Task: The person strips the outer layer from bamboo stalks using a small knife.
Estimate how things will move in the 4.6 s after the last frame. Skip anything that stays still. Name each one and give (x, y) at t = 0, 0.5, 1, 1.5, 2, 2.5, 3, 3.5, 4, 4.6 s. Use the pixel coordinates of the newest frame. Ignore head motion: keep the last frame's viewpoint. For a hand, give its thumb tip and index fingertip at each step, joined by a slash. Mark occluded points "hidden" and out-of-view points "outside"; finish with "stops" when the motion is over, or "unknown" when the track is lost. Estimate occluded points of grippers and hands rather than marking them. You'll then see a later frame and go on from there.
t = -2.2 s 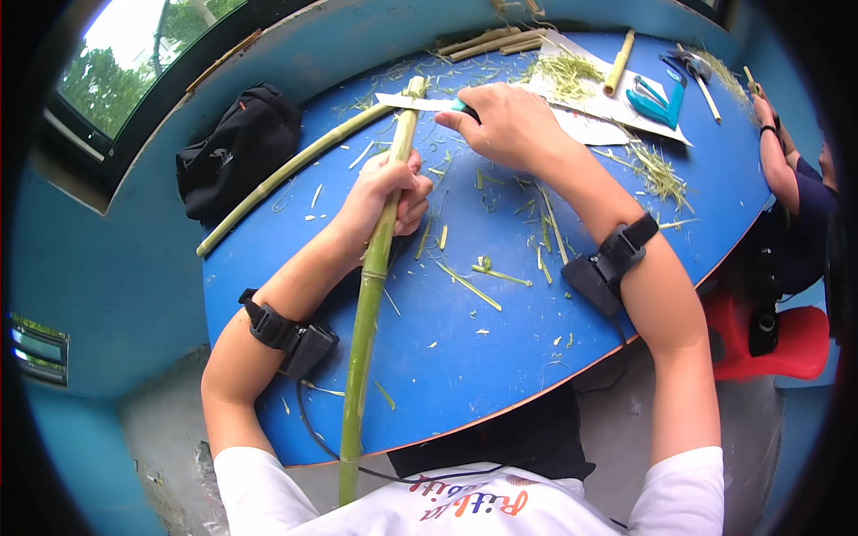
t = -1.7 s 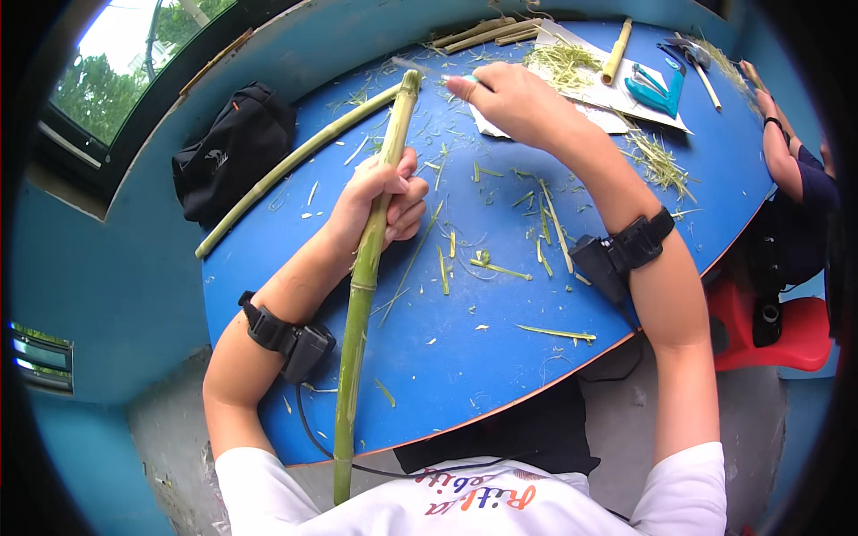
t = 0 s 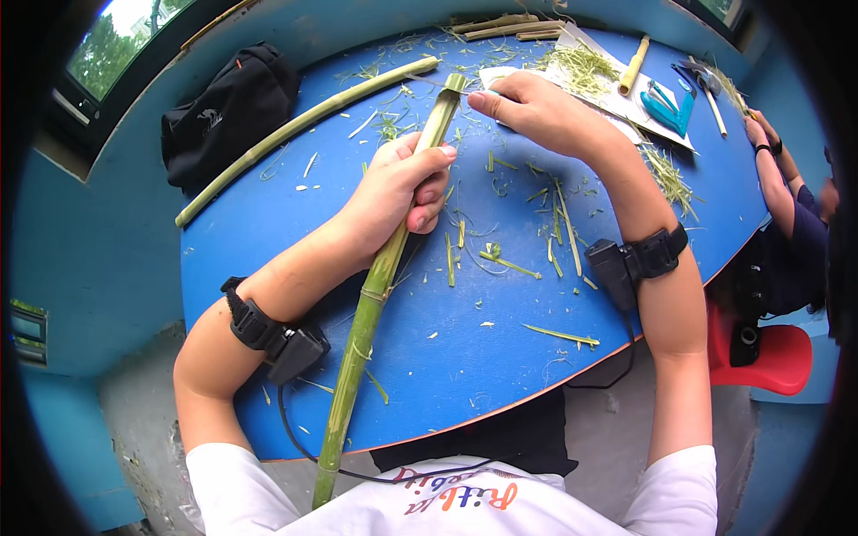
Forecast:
green partly peeled bamboo stalk: (379, 279) (385, 280) (382, 279) (382, 278) (384, 282) (393, 284) (376, 272) (372, 270) (367, 255) (378, 266)
small knife with teal handle: (475, 95) (493, 101) (491, 112) (497, 110) (526, 63) (493, 109) (519, 58) (490, 117) (475, 103) (461, 93)
left hand: (457, 149)/(449, 161) (461, 151)/(458, 160) (455, 155)/(450, 163) (455, 151)/(451, 160) (468, 171)/(462, 180) (468, 170)/(462, 181) (454, 168)/(448, 178) (439, 154)/(442, 159) (427, 154)/(428, 148) (448, 182)/(442, 169)
right hand: (472, 98)/(521, 119) (491, 112)/(541, 131) (491, 122)/(532, 130) (493, 121)/(536, 136) (517, 80)/(545, 106) (487, 125)/(533, 145) (515, 79)/(544, 109) (488, 126)/(530, 143) (470, 114)/(508, 122) (474, 106)/(507, 118)

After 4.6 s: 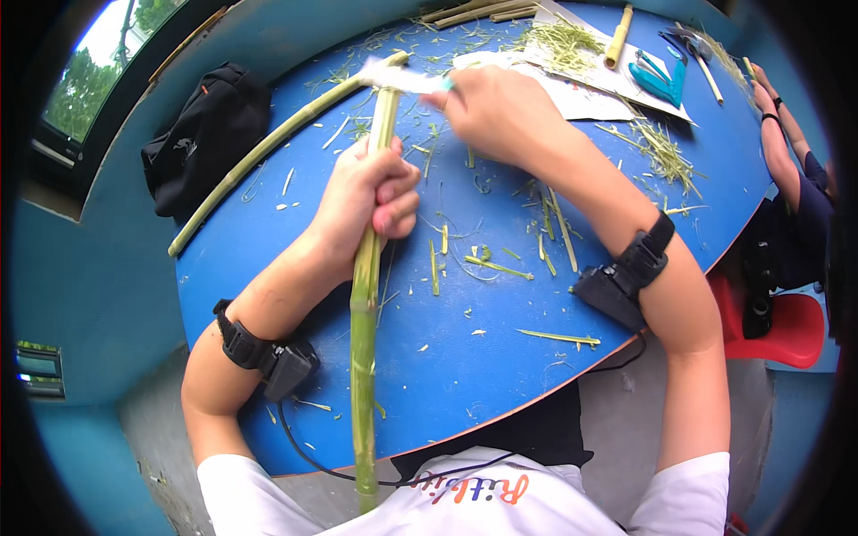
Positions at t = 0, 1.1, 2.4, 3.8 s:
green partly peeled bamboo stalk: (365, 277) (360, 288) (368, 292) (347, 285)
small knife with teal handle: (434, 84) (451, 97) (474, 70) (450, 96)
left hand: (427, 182)/(418, 169) (423, 177)/(418, 164) (434, 197)/(433, 184) (394, 167)/(404, 164)
right hand: (448, 97)/(486, 104) (450, 106)/(500, 112) (467, 73)/(504, 95) (447, 105)/(492, 117)

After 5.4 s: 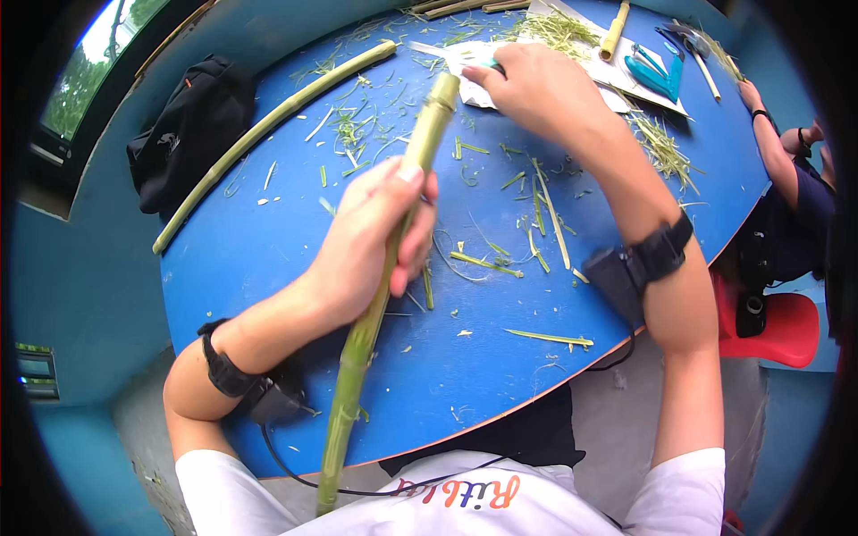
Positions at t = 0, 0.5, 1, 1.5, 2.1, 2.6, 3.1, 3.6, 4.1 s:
green partly peeled bamboo stalk: (375, 295) (369, 294) (353, 274) (343, 274) (356, 275) (385, 259) (383, 253) (378, 252) (359, 263)
small knife with teal handle: (480, 62) (458, 95) (430, 88) (453, 61) (434, 94) (434, 115) (422, 114) (429, 108) (423, 132)
left hand: (417, 160)/(438, 193) (410, 148)/(430, 172) (386, 145)/(404, 168) (362, 150)/(404, 159) (356, 134)/(380, 131) (377, 161)/(392, 135) (370, 152)/(400, 137) (372, 155)/(403, 153) (372, 186)/(374, 181)
right hand: (460, 88)/(506, 95) (458, 102)/(513, 117) (433, 100)/(471, 103) (449, 72)/(485, 89) (431, 106)/(468, 115) (429, 128)/(475, 130) (425, 125)/(468, 130) (429, 124)/(473, 126) (421, 151)/(467, 146)

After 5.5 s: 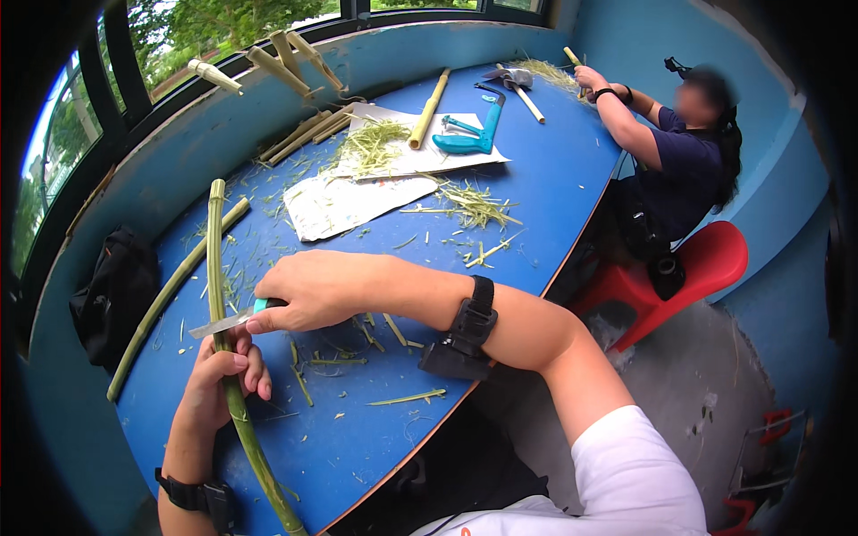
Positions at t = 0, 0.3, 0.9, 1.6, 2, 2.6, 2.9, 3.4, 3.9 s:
green partly peeled bamboo stalk: (225, 362) (236, 359) (226, 366) (239, 362) (240, 381) (254, 386) stops
small knife with teal handle: (249, 315) (262, 254) (257, 292) (265, 250) (279, 239) (291, 276) (310, 193) (300, 259) (303, 247)
left hand: (244, 356)/(244, 350) (262, 379)/(259, 367) (247, 352)/(244, 344) (269, 387)/(261, 375) (263, 358)/(254, 349) (278, 359)/(274, 354) (289, 372)/(280, 364) (285, 354)/(277, 349) (283, 353)/(277, 346)
right hand: (256, 329)/(291, 311) (262, 271)/(296, 262) (262, 311)/(296, 293) (302, 256)/(302, 251) (291, 255)/(305, 245) (318, 272)/(313, 261) (318, 211)/(328, 200) (309, 265)/(320, 247) (317, 265)/(327, 248)

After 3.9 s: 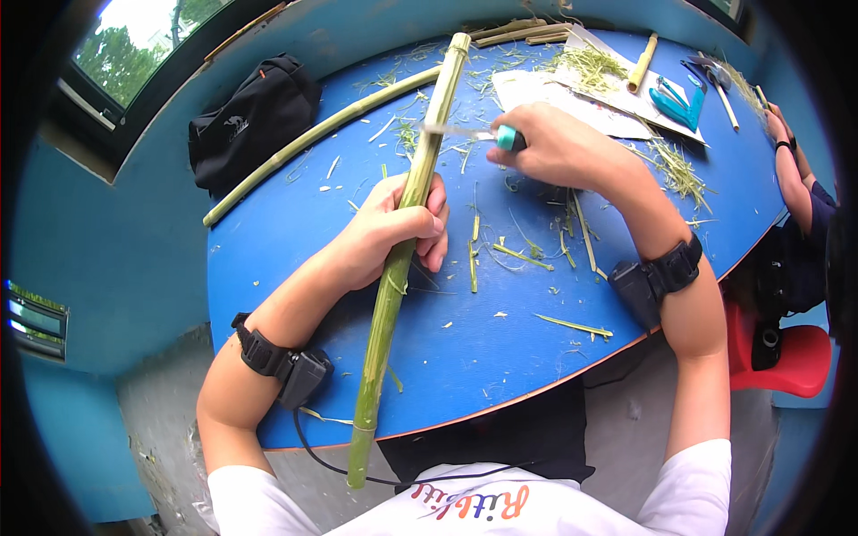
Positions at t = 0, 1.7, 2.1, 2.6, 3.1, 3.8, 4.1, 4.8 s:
green partly peeled bamboo stalk: (399, 255) (422, 251) (406, 239) (408, 230) (420, 237) (401, 230) stops
small knife with teal handle: (489, 135) (487, 125) (478, 121) (465, 180) (492, 102) (450, 174) (460, 134) (448, 186)
left hand: (445, 227)/(439, 218) (468, 240)/(458, 233) (440, 251)/(430, 236) (433, 234)/(431, 224) (442, 252)/(433, 243) (434, 238)/(427, 229) (435, 249)/(427, 239) (431, 231)/(424, 223)
right hand: (500, 158)/(513, 147) (522, 147)/(514, 137) (492, 139)/(502, 135) (485, 193)/(486, 184) (509, 134)/(509, 129) (481, 187)/(478, 179) (496, 150)/(493, 143) (464, 200)/(474, 189)

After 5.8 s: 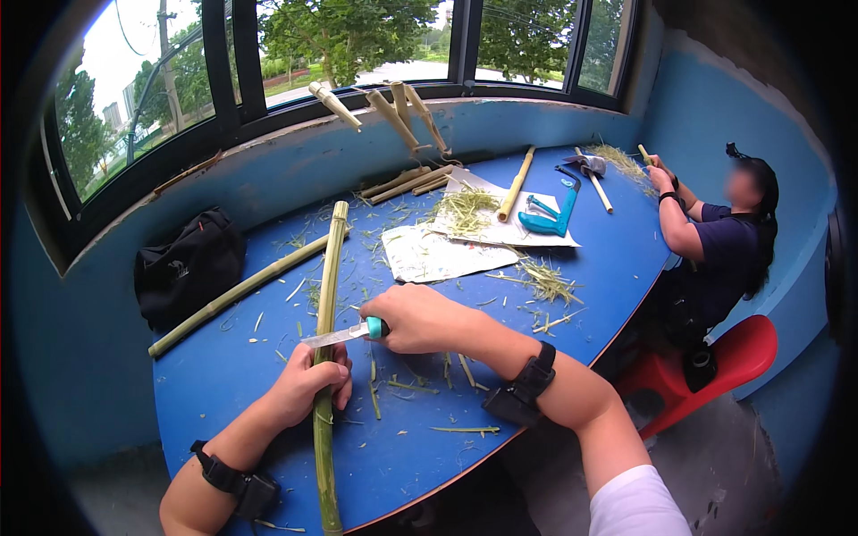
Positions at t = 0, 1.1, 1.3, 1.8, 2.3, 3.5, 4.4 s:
green partly peeled bamboo stalk: (323, 368) (332, 390) (331, 389) (326, 402) (320, 399) (335, 392) (373, 393)
small knife with teal handle: (361, 330) (412, 228) (384, 280) (372, 332) (357, 321) (410, 219) (386, 282)
left hand: (348, 372)/(343, 368) (363, 382)/(349, 380) (364, 368)/(348, 368) (363, 356)/(357, 359) (351, 374)/(333, 369) (371, 400)/(345, 390) (342, 306)/(352, 339)
right hand: (381, 340)/(384, 332) (412, 244)/(429, 245) (389, 290)/(408, 285) (396, 340)/(396, 334) (388, 321)/(384, 312) (430, 230)/(429, 226) (397, 298)/(408, 289)

